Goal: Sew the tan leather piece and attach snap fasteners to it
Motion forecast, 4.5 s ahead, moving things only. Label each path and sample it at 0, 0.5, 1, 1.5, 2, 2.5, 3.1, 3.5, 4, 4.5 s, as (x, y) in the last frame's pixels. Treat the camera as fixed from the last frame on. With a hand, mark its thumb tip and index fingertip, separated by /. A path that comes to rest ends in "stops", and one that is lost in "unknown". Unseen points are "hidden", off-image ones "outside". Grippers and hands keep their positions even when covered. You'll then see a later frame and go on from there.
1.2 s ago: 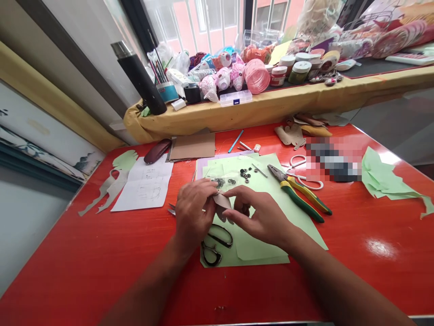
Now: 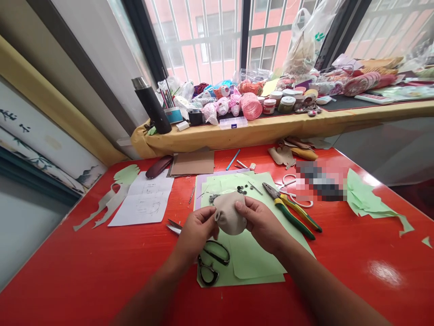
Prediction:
tan leather piece: (230, 214) (231, 215) (233, 216) (228, 218) (225, 219) (219, 220) (236, 250) (230, 240) (233, 243) (229, 228)
left hand: (226, 212)/(220, 223) (220, 214)/(226, 218) (224, 215)/(226, 219) (214, 211)/(215, 220) (210, 211)/(213, 217) (208, 208)/(220, 215) (234, 245)/(227, 254) (225, 228)/(222, 236) (221, 224)/(222, 229) (220, 217)/(227, 211)
right hand: (237, 201)/(228, 206) (235, 200)/(228, 206) (234, 201)/(228, 206) (232, 202)/(224, 207) (229, 205)/(222, 208) (235, 201)/(231, 215) (228, 215)/(230, 228) (225, 224)/(227, 230) (226, 231)/(228, 239) (228, 217)/(228, 222)

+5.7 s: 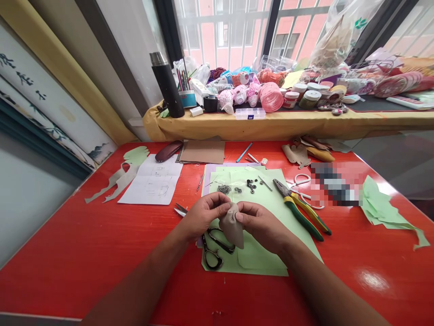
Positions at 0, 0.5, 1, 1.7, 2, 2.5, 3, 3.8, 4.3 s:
tan leather piece: (232, 226) (235, 225) (244, 219) (229, 226) (232, 221) (236, 231) (229, 235) (231, 243) (230, 242)
left hand: (235, 204)/(231, 207) (233, 203)/(230, 206) (236, 209)/(242, 199) (229, 212)/(232, 196) (232, 214)/(240, 202) (238, 211)/(235, 207) (236, 215)/(238, 218) (229, 216)/(231, 212) (231, 215)/(230, 220)
right hand: (235, 214)/(233, 219) (235, 216)/(233, 222) (241, 197)/(239, 206) (240, 205)/(234, 205) (240, 204)/(241, 196) (244, 204)/(243, 207) (240, 208)/(238, 206) (240, 216)/(233, 215) (241, 219)/(234, 218)

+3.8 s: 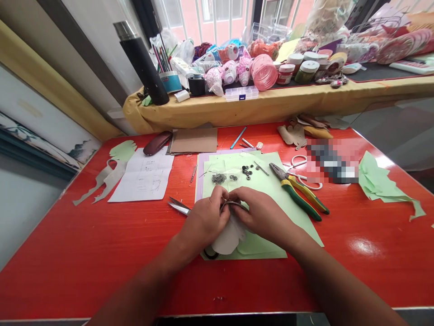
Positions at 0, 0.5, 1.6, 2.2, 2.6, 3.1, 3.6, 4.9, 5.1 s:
tan leather piece: (229, 232) (228, 231) (225, 214) (225, 218) (223, 187) (227, 188) (220, 187) (240, 200) (240, 201)
left hand: (225, 206)/(227, 201) (227, 204)/(226, 210) (230, 194)/(228, 194) (229, 197)/(230, 196) (210, 181)/(209, 177) (209, 179)/(216, 177) (212, 181)/(214, 177) (222, 192)/(225, 197) (222, 194)/(221, 204)
right hand: (236, 205)/(229, 204) (238, 207)/(230, 207) (237, 190)/(234, 192) (241, 182)/(238, 191) (236, 187)/(231, 190) (231, 196)/(231, 194) (246, 177)/(242, 178) (242, 199)/(229, 193) (243, 201)/(233, 202)

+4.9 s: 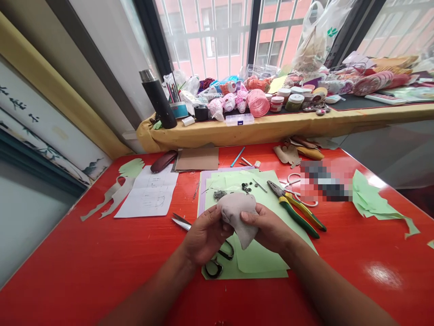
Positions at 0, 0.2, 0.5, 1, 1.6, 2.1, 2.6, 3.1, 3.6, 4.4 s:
left hand: (223, 207)/(225, 213) (223, 209)/(221, 219) (225, 211)/(216, 224) (221, 203)/(212, 219) (224, 209)/(226, 210) (225, 212)/(226, 216) (220, 206)/(222, 213) (224, 208)/(226, 211) (225, 210)/(227, 212) (225, 219)/(226, 224)
right hand: (240, 214)/(229, 208) (242, 216)/(232, 218) (241, 216)/(238, 221) (241, 213)/(232, 213) (235, 218)/(228, 210) (237, 221)/(234, 218) (236, 219)/(227, 212) (234, 216)/(229, 211) (237, 216)/(229, 211) (240, 221)/(233, 220)

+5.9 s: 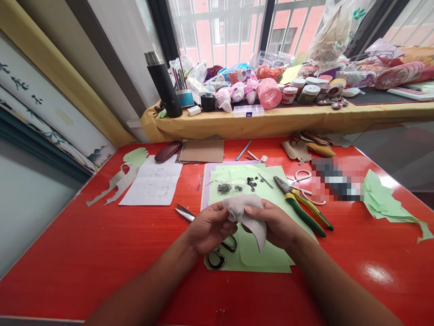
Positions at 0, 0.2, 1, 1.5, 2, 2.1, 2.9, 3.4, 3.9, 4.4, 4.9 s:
tan leather piece: (247, 215) (247, 214) (245, 208) (230, 198) (232, 199) (230, 201) (231, 204) (231, 208) stops
left hand: (232, 209)/(233, 212) (233, 208)/(233, 210) (234, 207)/(237, 204) (227, 195)/(228, 201) (238, 203)/(239, 198) (239, 204)/(239, 201) (236, 201)/(237, 199) (236, 201)/(237, 199) (237, 201)/(240, 200) (236, 204)/(237, 202) (234, 203)/(235, 206)
right hand: (245, 209)/(238, 209) (244, 208)/(237, 209) (242, 204)/(233, 203) (244, 194)/(245, 200) (246, 198)/(246, 197) (239, 204)/(240, 202) (244, 198)/(243, 199) (242, 198)/(242, 201) (241, 200)/(243, 200) (239, 201)/(241, 201) (238, 202)/(241, 204)

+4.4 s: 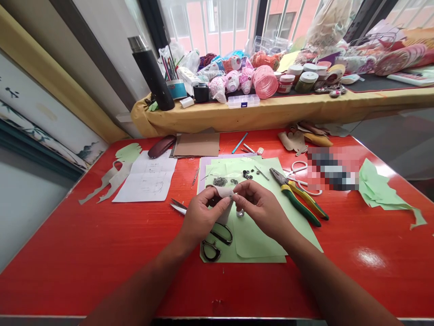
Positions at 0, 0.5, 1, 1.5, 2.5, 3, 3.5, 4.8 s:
left hand: (230, 197)/(231, 196) (228, 197)/(229, 199) (228, 199)/(230, 200) (231, 197)/(232, 199) (231, 203)/(228, 205) (231, 201)/(228, 204) (231, 203)/(228, 205) (233, 198)/(230, 199)

